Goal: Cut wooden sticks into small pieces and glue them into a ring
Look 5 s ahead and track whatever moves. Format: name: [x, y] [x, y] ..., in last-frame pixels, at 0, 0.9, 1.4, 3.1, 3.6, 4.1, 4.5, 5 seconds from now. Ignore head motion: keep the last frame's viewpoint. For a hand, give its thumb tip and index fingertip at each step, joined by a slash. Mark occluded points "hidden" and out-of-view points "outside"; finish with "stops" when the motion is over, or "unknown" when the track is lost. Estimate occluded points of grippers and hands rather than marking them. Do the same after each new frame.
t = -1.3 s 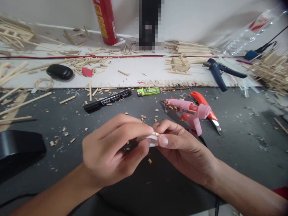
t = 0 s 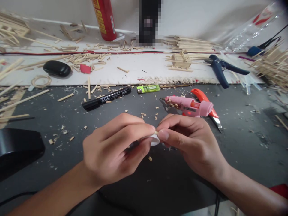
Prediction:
white plastic bottle cap: [152, 140] [148, 126] [152, 134] hidden [157, 143] [151, 136] [144, 127] [144, 122]
pink hot glue gun: [190, 107] [183, 108] [181, 108] [181, 108] [181, 108] [181, 108] [181, 107] [204, 119]
small wooden stick piece: [156, 132] [151, 119] [155, 128] hidden [160, 138] [154, 129] [147, 119] [143, 114]
left hand: [149, 132]/[157, 135] [149, 119]/[147, 118] [155, 127]/[147, 126] unknown
right hand: [154, 135]/[160, 135] [194, 131]/[191, 128] [202, 121]/[188, 115] [192, 109]/[193, 113] [253, 132]/[256, 132] unknown

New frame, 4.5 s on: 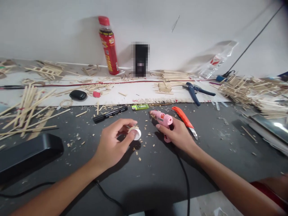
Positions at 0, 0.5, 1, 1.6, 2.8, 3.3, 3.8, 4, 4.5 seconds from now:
white plastic bottle cap: [135, 133] [135, 130] [138, 134] [139, 135] [139, 135] [134, 129] [130, 124] [128, 122] [130, 125]
pink hot glue gun: [163, 121] [175, 128] [179, 135] [177, 137] hidden [183, 121] [175, 119] [171, 119] [171, 119]
small wooden stick piece: [136, 128] [134, 125] [138, 128] [139, 129] [140, 129] [133, 123] hidden hidden hidden
left hand: [136, 129]/[135, 125] [136, 129]/[136, 125] [138, 130]/[139, 128] [140, 131]/[141, 129] [141, 132]/[141, 130] [135, 125]/[135, 123] [130, 121]/[129, 120] [129, 120]/[128, 118] [131, 121]/[130, 121]
right hand: [157, 126]/[164, 129] [167, 136]/[167, 137] [167, 144]/[168, 148] [166, 143]/[166, 146] unknown

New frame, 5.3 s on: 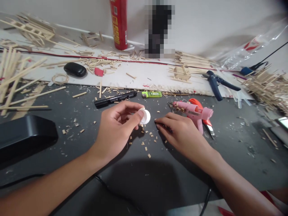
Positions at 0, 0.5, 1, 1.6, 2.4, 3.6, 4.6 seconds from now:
white plastic bottle cap: [144, 116] [144, 116] [144, 116] [142, 114] [151, 129] [155, 133] [156, 136]
small wooden stick piece: hidden hidden [143, 131] [155, 135] [165, 122] [158, 128] [159, 131]
left hand: [145, 113]/[144, 111] [144, 112]/[143, 111] [144, 112]/[144, 110] [142, 109]/[142, 108] [148, 124]/[151, 120] [151, 130]/[161, 129] [156, 132]/[159, 134]
right hand: [161, 125]/[156, 126] [155, 134]/[150, 135] [147, 133]/[143, 132] [153, 131]/[155, 137] [165, 123]/[166, 122] [156, 133]/[161, 129] [173, 126]/[165, 119]

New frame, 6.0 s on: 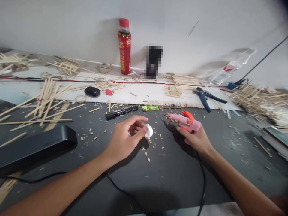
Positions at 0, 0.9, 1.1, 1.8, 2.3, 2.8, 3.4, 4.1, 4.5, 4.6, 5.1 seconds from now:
white plastic bottle cap: [148, 131] [152, 136] [153, 136] [153, 136] [145, 124] [147, 127] [144, 125] [150, 140] [152, 141] stops
pink hot glue gun: hidden [189, 138] [189, 139] [187, 137] [180, 124] stops
small wooden stick piece: hidden [153, 130] [153, 130] [153, 129] hidden hidden hidden [152, 135] [154, 136] stops
small wooden stick piece: hidden [149, 158] [149, 158] [149, 158] [149, 158] [149, 161] [165, 152] [165, 135] [161, 136] [159, 138] [157, 138]
left hand: [148, 128]/[148, 122] [151, 131]/[152, 131] [152, 131]/[153, 131] [152, 132]/[152, 131] [145, 122]/[145, 120] [148, 125]/[147, 122] [143, 122]/[143, 120] [148, 135]/[153, 136] [152, 136]/[153, 136] [153, 137]/[153, 136] [153, 139]/[154, 137]

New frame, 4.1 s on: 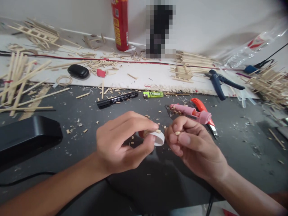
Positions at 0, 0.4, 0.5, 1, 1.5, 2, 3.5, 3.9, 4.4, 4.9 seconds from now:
white plastic bottle cap: [156, 138] [158, 139] [158, 139] [157, 140] [158, 140] [158, 139] [154, 130] stops
small wooden stick piece: [178, 133] [170, 132] [168, 135] [165, 135] [162, 134] [162, 133] [158, 125] stops
left hand: [152, 130]/[160, 133] [157, 132]/[159, 132] [158, 133]/[159, 133] [158, 136]/[160, 134] [158, 135]/[162, 135] [157, 132]/[160, 133] [152, 126]/[158, 120] [153, 127]/[160, 126] [154, 125]/[156, 126] [154, 126]/[156, 126]
right hand: [175, 136]/[178, 134] [169, 136]/[174, 136] [168, 138]/[172, 137] [165, 139]/[170, 137] [163, 138]/[168, 138] [162, 134]/[166, 134] [155, 139]/[157, 138] [155, 139]/[157, 139] [159, 138]/[164, 141] [157, 135]/[158, 126]

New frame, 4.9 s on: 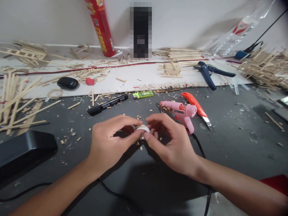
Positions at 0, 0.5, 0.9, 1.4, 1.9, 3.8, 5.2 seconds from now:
white plastic bottle cap: [143, 131] [149, 132] [149, 133] [149, 134] [150, 132] [137, 128] [145, 131]
pink hot glue gun: [179, 111] [179, 111] [179, 111] [179, 111] [179, 111] [186, 113] [188, 128]
left hand: [142, 127]/[143, 127] [141, 127]/[145, 130] [142, 129]/[143, 130] [143, 130]/[143, 132] [133, 116]/[132, 120] [140, 122]/[140, 120] [145, 124]/[146, 125]
right hand: [145, 135]/[145, 126] [146, 131]/[145, 129] [147, 132]/[145, 130] [148, 132]/[144, 132] [148, 130]/[147, 128] [174, 115]/[173, 117] [178, 136]/[181, 139]

